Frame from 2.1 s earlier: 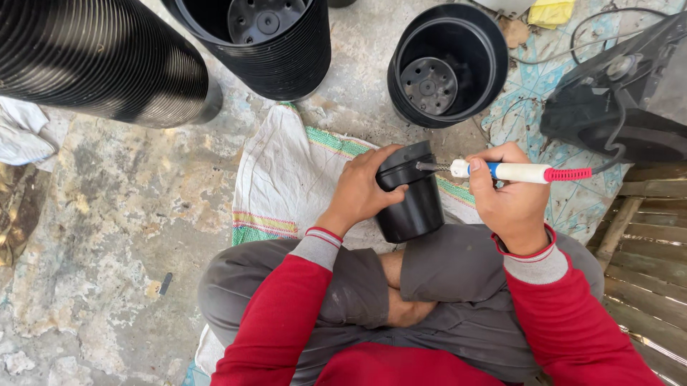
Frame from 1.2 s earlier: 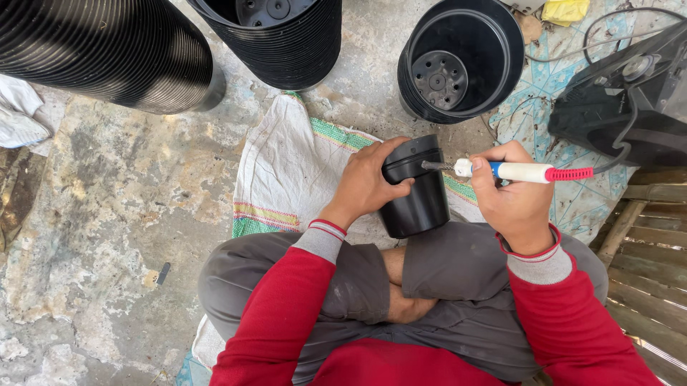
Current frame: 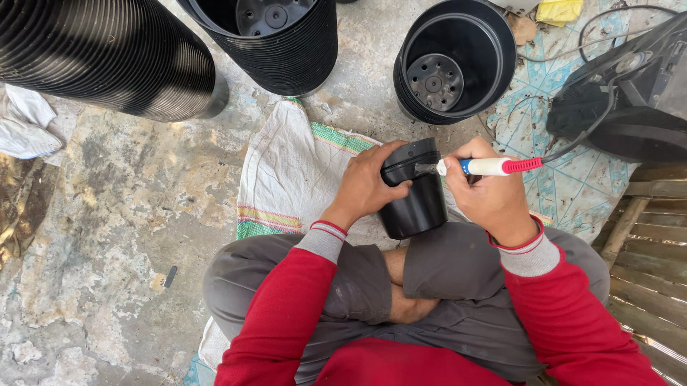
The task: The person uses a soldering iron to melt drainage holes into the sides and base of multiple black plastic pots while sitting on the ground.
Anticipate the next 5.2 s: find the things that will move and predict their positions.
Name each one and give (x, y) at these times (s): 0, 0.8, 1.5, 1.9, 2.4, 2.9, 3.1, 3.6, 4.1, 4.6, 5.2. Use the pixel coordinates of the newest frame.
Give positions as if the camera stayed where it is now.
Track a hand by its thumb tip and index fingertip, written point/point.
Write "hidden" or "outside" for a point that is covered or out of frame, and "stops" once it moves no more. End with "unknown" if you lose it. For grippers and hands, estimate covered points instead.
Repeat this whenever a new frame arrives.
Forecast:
soldering iron: (480, 167) (606, 139) (526, 148) (548, 169) (506, 167) (499, 167) (499, 167) (488, 167) (482, 167) stops
dusty black plastic pot: hidden (424, 191) (436, 220) (413, 190) (410, 187) stops
right hand: (447, 159)/(456, 164) (602, 130)/(594, 119) (516, 138)/(508, 132) (515, 154)/(516, 161) (475, 156)/(478, 160) (469, 155)/(474, 160) (469, 156)/(474, 161) (456, 158)/(464, 162) (449, 158)/(459, 163) (446, 158)/(457, 164) (453, 162)/(461, 164)

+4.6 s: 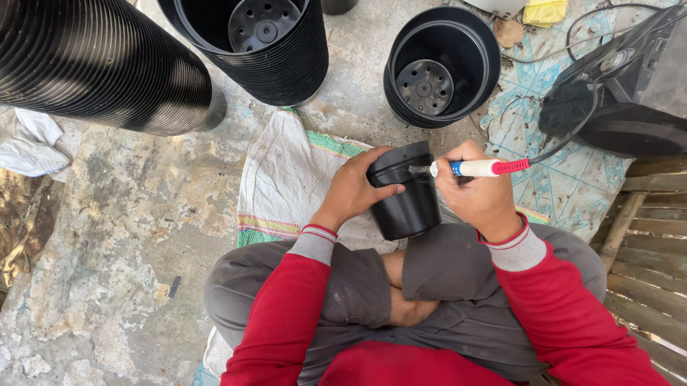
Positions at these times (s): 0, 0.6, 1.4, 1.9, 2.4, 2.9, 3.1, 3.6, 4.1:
soldering iron: (470, 168) (471, 172) (530, 145) (547, 156) (494, 171) (490, 170) (490, 170) (483, 172) (474, 168)
dusty black plastic pot: (403, 193) (402, 193) (436, 212) (410, 200) (402, 192) stops
right hand: (438, 161)/(450, 167) (445, 165)/(453, 166) (519, 135)/(510, 132) (518, 139)/(521, 138) (463, 156)/(471, 162) (460, 157)/(467, 162) (459, 158)/(467, 163) (452, 159)/(462, 164) (442, 158)/(456, 165)

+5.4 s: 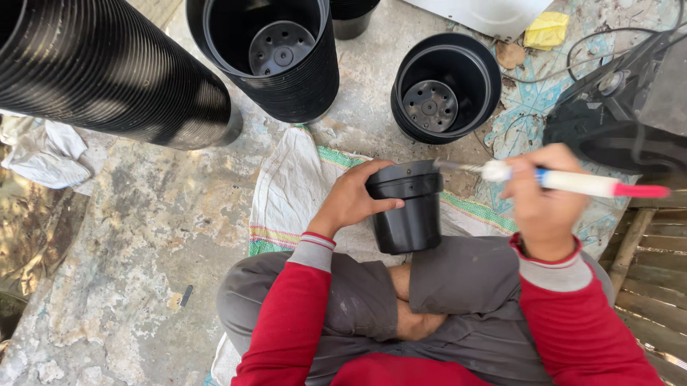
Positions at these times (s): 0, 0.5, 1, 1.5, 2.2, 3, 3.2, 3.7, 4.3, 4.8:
soldering iron: (553, 179) (642, 160) (682, 148) (655, 127) (615, 116) (623, 117) (621, 116) (605, 115) (594, 113) (578, 134)
dusty black plastic pot: (406, 208) (371, 186) (464, 63) (449, 12) (248, 17) (240, 3) outside outside outside (424, 158)
clean black plastic pot: (266, 34) (266, 34) (266, 34) (266, 34) hidden hidden hidden hidden hidden (491, 148)
left hand: (399, 206)/(391, 166) (311, 167)/(330, 137) (449, 134)/(452, 108) (435, 109)/(473, 77) (310, 70)/(281, 51) (301, 55)/(276, 49) (298, 50)/(274, 45) (279, 27)/(254, 29) (279, 27)/(250, 33) (430, 216)/(411, 209)
right hand: (515, 160)/(515, 171) (647, 138)/(626, 154) outside/(672, 139) (665, 112)/(652, 125) (618, 91)/(601, 110) (623, 92)/(607, 107) (621, 90)/(603, 107) (601, 90)/(582, 108) (588, 90)/(569, 88) (537, 202)/(570, 90)

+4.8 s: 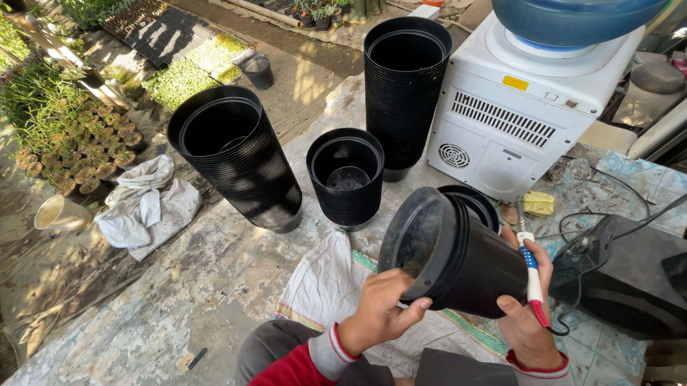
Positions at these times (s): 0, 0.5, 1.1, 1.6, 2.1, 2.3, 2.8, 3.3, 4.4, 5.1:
soldering iron: (529, 263) (597, 272) (542, 266) (556, 273) (557, 280) (559, 290) (540, 301) (546, 316) (503, 319) (490, 314)
dusty black plastic pot: (429, 249) (377, 261) (403, 307) (403, 307) (405, 309) (416, 293) (434, 319) (431, 329) (428, 320) (425, 322)
clean black plastic pot: (478, 266) (520, 259) (477, 261) (346, 142) (366, 179) stops
left hand: (430, 298)/(417, 291) (394, 298)/(381, 295) (440, 325)/(424, 280) (341, 182)/(349, 171) (402, 354)/(413, 342) (407, 322)/(397, 286) (419, 336)/(419, 290) stops
right hand: (503, 300)/(526, 239) (537, 297)/(592, 246) (502, 301)/(535, 242) (544, 285)/(549, 248) (581, 297)/(549, 263) (578, 310)/(553, 274) (564, 310)/(535, 283) (524, 301)/(523, 304) (478, 302)/(482, 311) (464, 300)/(472, 311)

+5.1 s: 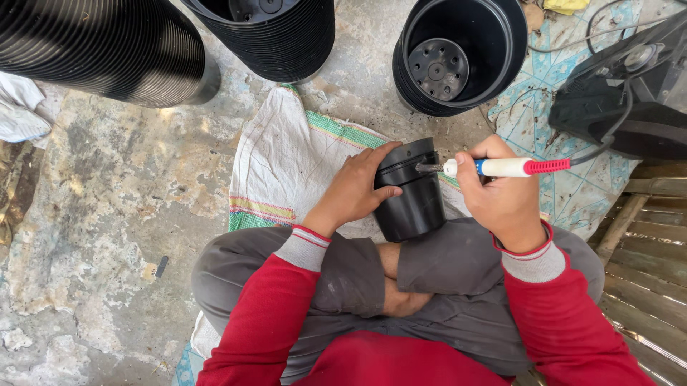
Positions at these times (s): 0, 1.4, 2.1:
soldering iron: (494, 167) (475, 177) (532, 151)
dusty black plastic pot: (408, 192) (406, 197) (453, 233)
left hand: (401, 195)/(398, 142) (398, 199)/(396, 147) (385, 238)/(379, 131)
right hand: (459, 154)/(469, 166) (448, 167)/(459, 174) (553, 140)/(521, 137)

